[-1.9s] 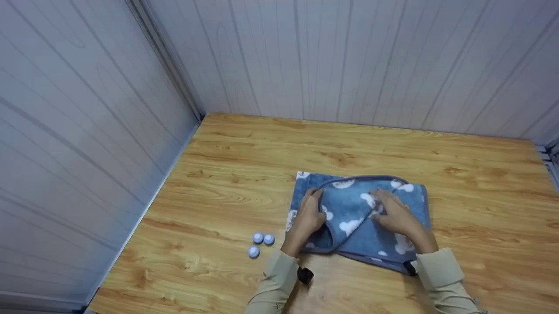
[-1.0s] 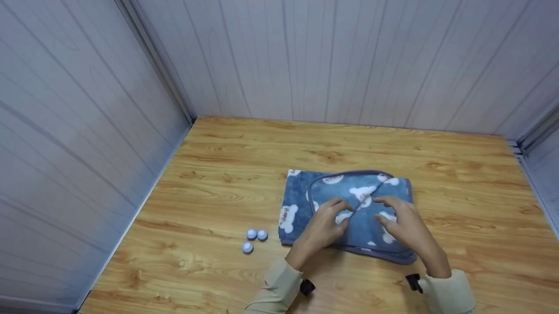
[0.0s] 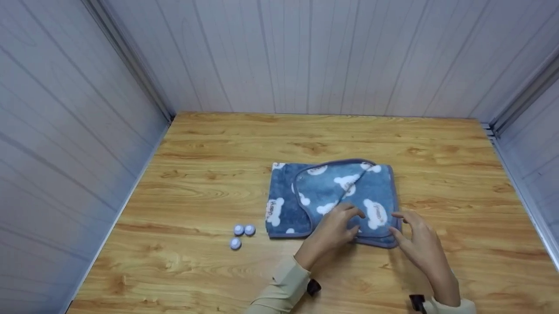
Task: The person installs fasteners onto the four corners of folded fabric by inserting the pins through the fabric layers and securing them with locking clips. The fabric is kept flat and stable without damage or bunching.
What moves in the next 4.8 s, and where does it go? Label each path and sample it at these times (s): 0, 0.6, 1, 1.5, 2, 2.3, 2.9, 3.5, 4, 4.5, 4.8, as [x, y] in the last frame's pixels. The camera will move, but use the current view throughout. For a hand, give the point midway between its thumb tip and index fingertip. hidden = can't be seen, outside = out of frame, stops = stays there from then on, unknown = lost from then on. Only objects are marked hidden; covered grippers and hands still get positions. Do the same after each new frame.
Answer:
left hand: [359, 221] [363, 229] [364, 233] [365, 234] [365, 237] [369, 237] [379, 237] [384, 238] [385, 238] [381, 230] [380, 229]
right hand: [388, 220] [406, 236] [415, 248] [424, 260] [430, 264] [433, 264] [433, 265] [435, 267] [433, 265] [427, 257] [426, 260]

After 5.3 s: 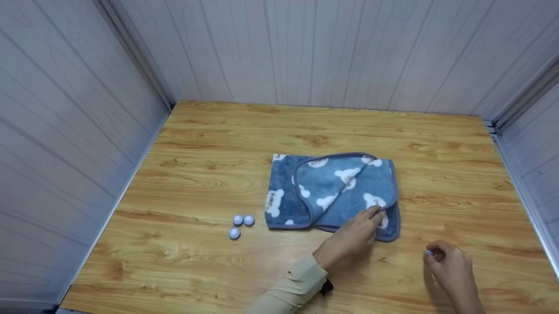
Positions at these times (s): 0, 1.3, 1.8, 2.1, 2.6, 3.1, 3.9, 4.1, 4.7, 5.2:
fastener pin with pale blue head: [428, 253] [421, 242] [418, 237] [414, 233] [411, 224] [402, 210] [388, 199] [384, 197] [374, 191] [368, 187]
left hand: [378, 217] [370, 203] [368, 199] [367, 198] [364, 195] [361, 192] [356, 191] [355, 190] [354, 188] [352, 187]
right hand: [425, 251] [415, 240] [411, 232] [409, 228] [407, 220] [401, 210] [388, 201] [385, 199] [376, 193] [369, 188]

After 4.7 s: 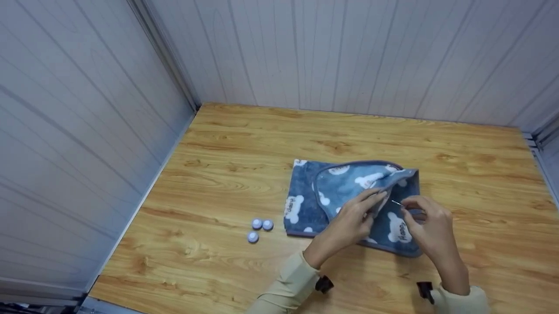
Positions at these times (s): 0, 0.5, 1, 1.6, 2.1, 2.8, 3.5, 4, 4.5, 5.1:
fastener pin with pale blue head: [398, 204] [392, 200] [387, 199] hidden hidden hidden hidden hidden hidden hidden
left hand: [377, 200] [375, 198] [375, 199] [383, 205] [384, 216] [371, 224] [350, 222] [334, 220] [315, 220] [301, 220]
right hand: [400, 206] [393, 201] [385, 196] [385, 192] [385, 199] stops

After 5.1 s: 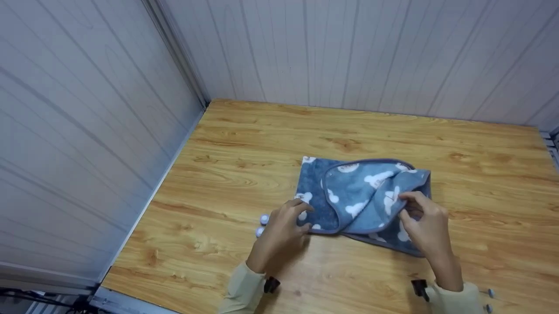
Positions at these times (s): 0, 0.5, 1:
left hand: [310, 217] [296, 216] [284, 217]

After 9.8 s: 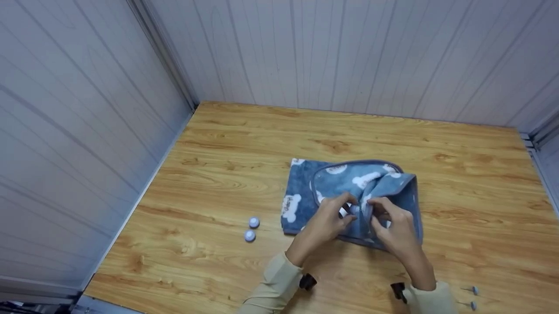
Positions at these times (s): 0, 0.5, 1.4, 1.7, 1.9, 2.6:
round white locking clip: [355, 209] [359, 210] [368, 208] [370, 208] [372, 210] hidden
left hand: [355, 208] [361, 209] [369, 221] [370, 220] [371, 223] [350, 204]
right hand: [367, 207] [365, 207] [374, 206] [384, 205] [397, 202] [385, 178]

